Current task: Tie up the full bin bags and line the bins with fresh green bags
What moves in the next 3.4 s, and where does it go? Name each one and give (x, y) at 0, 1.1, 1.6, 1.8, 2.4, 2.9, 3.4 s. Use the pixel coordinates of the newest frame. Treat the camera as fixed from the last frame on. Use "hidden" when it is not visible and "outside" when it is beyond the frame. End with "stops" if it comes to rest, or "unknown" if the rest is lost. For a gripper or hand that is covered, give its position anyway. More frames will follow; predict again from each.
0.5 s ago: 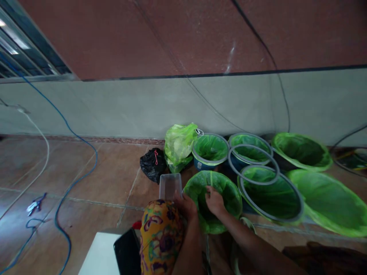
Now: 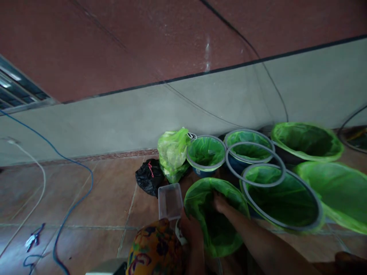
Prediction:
green bin liner: (216, 216) hidden (214, 208) (213, 207) (212, 202) (213, 201) (210, 199)

